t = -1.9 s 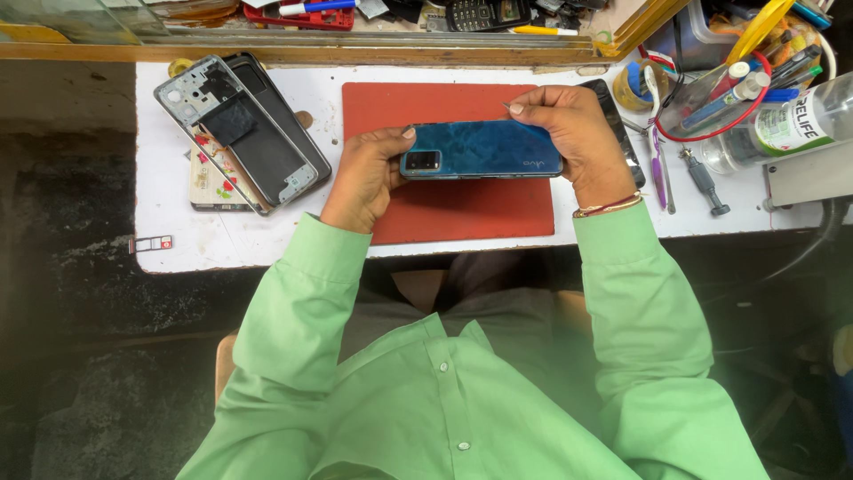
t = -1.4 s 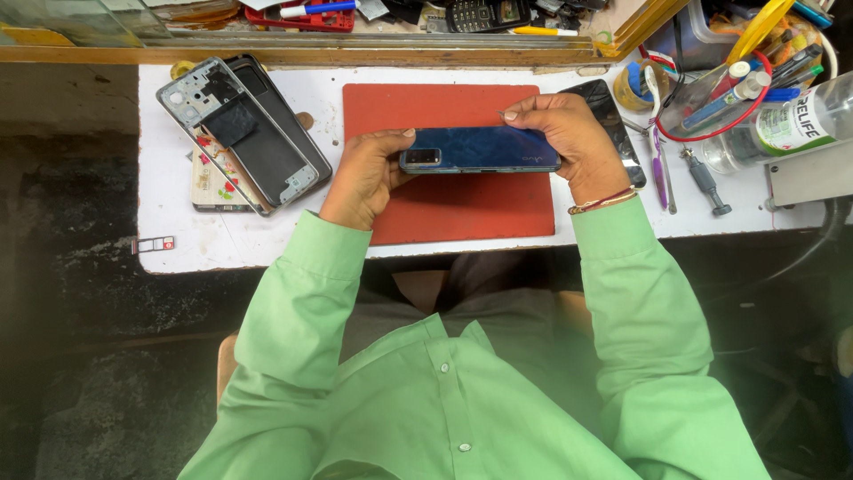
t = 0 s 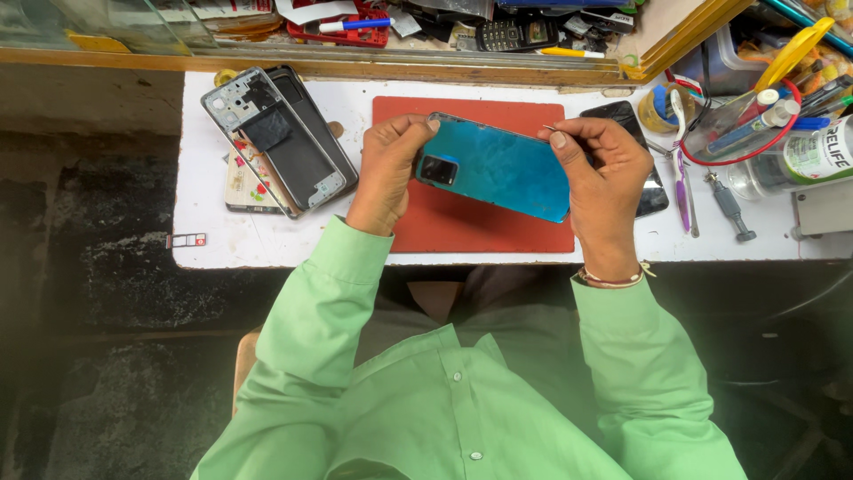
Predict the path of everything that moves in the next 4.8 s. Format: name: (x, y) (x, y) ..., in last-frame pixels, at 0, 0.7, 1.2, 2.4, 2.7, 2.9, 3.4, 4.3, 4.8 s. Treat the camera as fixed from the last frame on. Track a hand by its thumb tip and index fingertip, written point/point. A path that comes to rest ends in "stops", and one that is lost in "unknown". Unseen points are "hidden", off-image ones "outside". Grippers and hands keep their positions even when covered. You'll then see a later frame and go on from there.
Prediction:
teal-blue smartphone: (496, 168) (500, 170) (503, 171) (523, 165) (535, 168) (544, 171) (537, 170) (539, 159) (538, 157)
small thin metal blade: (549, 128) (553, 148) (557, 150) (555, 174) (573, 173) (577, 179) (574, 178) (579, 150) (578, 149)
left hand: (431, 124)/(438, 131) (439, 123)/(450, 118) (438, 124)/(452, 116) (501, 154)/(509, 129) (548, 177)/(542, 141) (554, 184)/(544, 155) (549, 183)/(532, 151) (556, 157)/(537, 128) (553, 158)/(536, 128)
right hand: (554, 135)/(559, 128) (564, 146)/(571, 142) (569, 148)/(574, 144) (559, 174)/(566, 167) (582, 177)/(587, 167) (587, 185)/(590, 175) (582, 186)/(585, 177) (590, 158)/(590, 147) (587, 155)/(589, 144)

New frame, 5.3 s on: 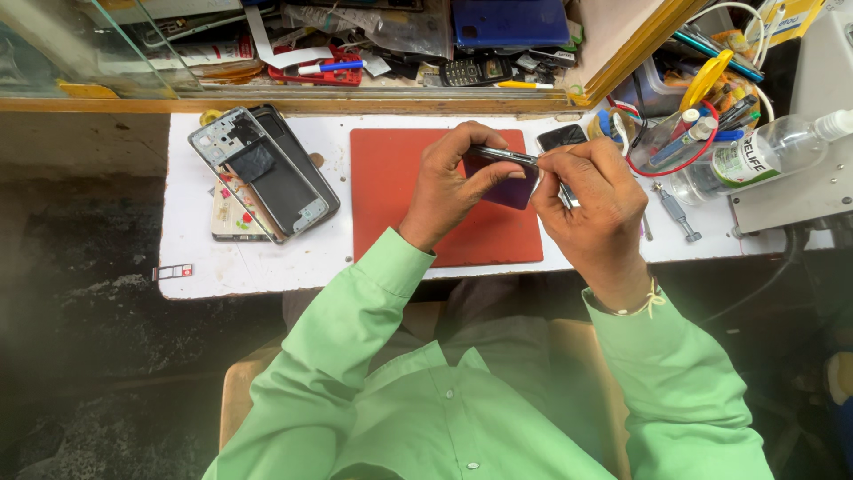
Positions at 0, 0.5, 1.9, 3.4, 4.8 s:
teal-blue smartphone: (504, 172) (501, 167) (475, 169) (478, 178) (471, 182)
small thin metal blade: (537, 161) (533, 150) (445, 159) (436, 170) hidden
left hand: (518, 171)/(501, 146) (509, 158)/(490, 139) (433, 166)/(434, 154) (430, 178)/(430, 166) (423, 182)/(425, 169)
right hand: (547, 169)/(547, 160) (543, 160)/(544, 147) (449, 156)/(448, 150) (449, 174)/(440, 167) (492, 182)/(484, 175)

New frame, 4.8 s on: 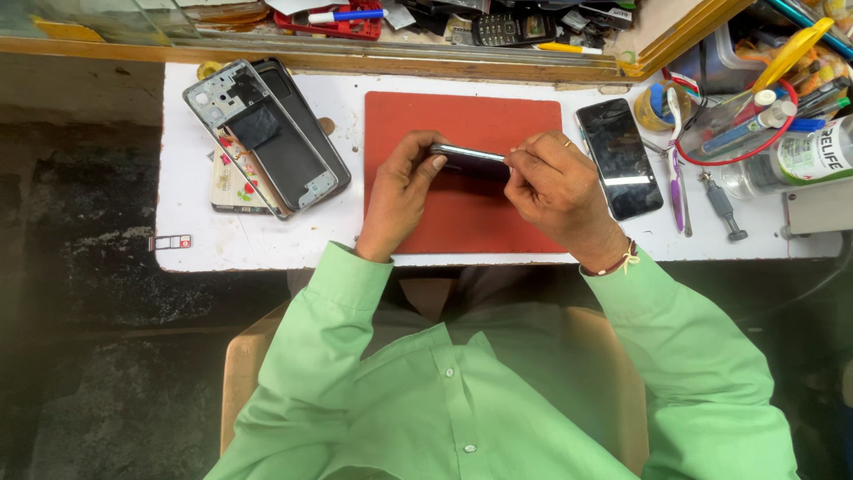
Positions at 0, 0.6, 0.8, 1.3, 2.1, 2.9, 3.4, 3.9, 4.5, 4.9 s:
teal-blue smartphone: (496, 163) (500, 166) (500, 166) (503, 168) (495, 164) (476, 145) (492, 154) (499, 159) (474, 150) (472, 156)
clear RELIFE spray bottle: (808, 156) (808, 156) (808, 156) (808, 156) (808, 156) (808, 156) (818, 149) (790, 216) (755, 297) (527, 383)
small thin metal blade: hidden hidden hidden hidden (579, 167) (612, 186) hidden hidden hidden hidden
left hand: (442, 159)/(445, 143) (440, 160)/(444, 146) (441, 160)/(445, 145) (437, 159)/(441, 145) (433, 155)/(436, 138) (422, 132)/(423, 118) (432, 144)/(435, 128) (441, 153)/(444, 136) (419, 136)/(430, 123) (416, 149)/(424, 130)
right hand: (520, 165)/(512, 157) (524, 170)/(518, 161) (525, 171)/(519, 162) (546, 175)/(541, 166) (596, 173)/(595, 165) (613, 180)/(640, 165) outside unknown

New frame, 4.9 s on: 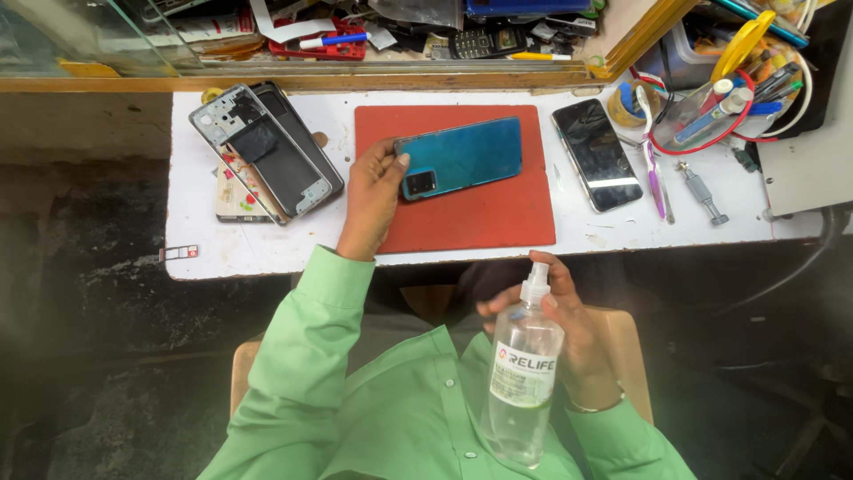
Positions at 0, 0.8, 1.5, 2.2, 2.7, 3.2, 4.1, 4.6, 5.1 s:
teal-blue smartphone: (458, 159) (469, 159) (463, 157) (438, 154) (432, 152) (428, 150) (456, 155) (471, 157) (479, 160)
clear RELIFE spray bottle: (524, 372) (491, 263) (794, 177) (810, 192) (789, 171) stops
black hot air gun: hidden hidden hidden hidden hidden hidden hidden (668, 280) (492, 251)
small grey screwdriver: (701, 192) (701, 192) (688, 179) (693, 161) stops
left hand: (406, 155)/(413, 138) (415, 154)/(419, 141) (409, 148)/(412, 134) (374, 129)/(382, 131) (386, 142)/(379, 122) (384, 150)/(376, 119) (410, 158)/(403, 127) (414, 167)/(419, 136) (417, 167)/(426, 141)
right hand: (548, 298)/(532, 254) (510, 209)/(533, 165) outside outside outside outside unknown

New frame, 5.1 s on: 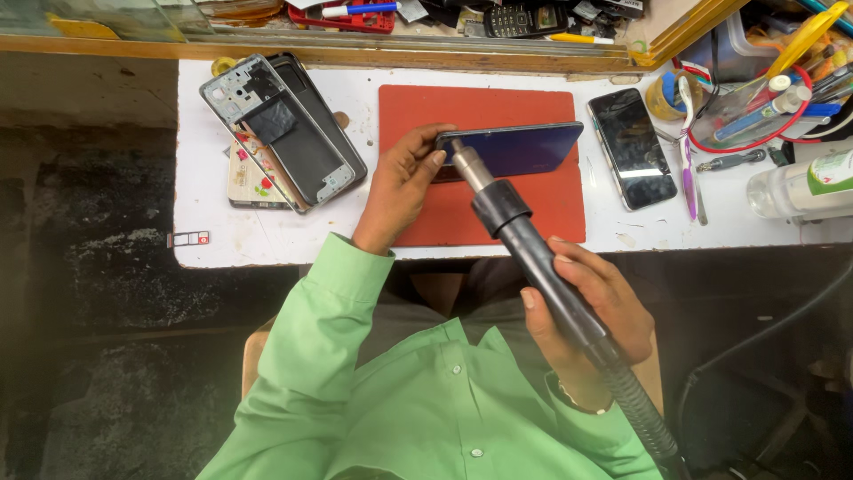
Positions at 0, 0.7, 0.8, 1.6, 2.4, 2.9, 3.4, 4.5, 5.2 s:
teal-blue smartphone: (509, 151) (508, 150) (508, 150) (505, 150) (505, 150) (503, 150) (479, 147) (496, 151) (502, 149)
black hot air gun: (533, 256) (523, 255) (527, 253) (518, 259) (527, 256) (527, 259) (545, 259) (516, 263) (518, 258)
left hand: (442, 155)/(453, 128) (442, 161)/(452, 129) (443, 160)/(452, 129) (441, 164)/(448, 129) (443, 162)/(451, 128) (440, 162)/(447, 125) (424, 164)/(423, 126) (431, 171)/(434, 126) (442, 176)/(441, 120)
right hand: (527, 289)/(562, 262) (516, 285)/(543, 258) (519, 283)/(548, 256) (507, 288)/(533, 260) (514, 287)/(545, 260) (515, 288)/(545, 261) (536, 298)/(571, 265) (500, 287)/(531, 260) (505, 285)/(537, 260)

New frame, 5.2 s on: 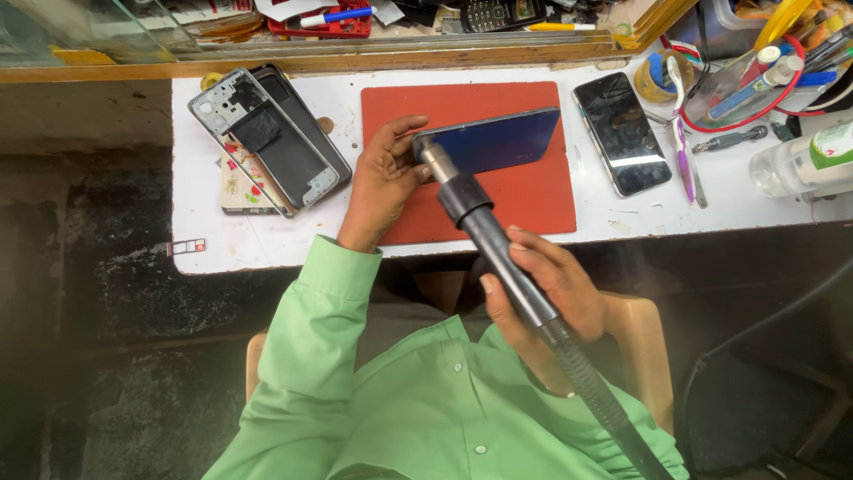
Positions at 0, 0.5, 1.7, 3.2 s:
black hot air gun: (497, 249) (504, 248) (489, 262) (530, 242)
right hand: (487, 276)/(515, 250) (493, 278)/(523, 251) (476, 285)/(502, 260) (518, 266)/(549, 241)

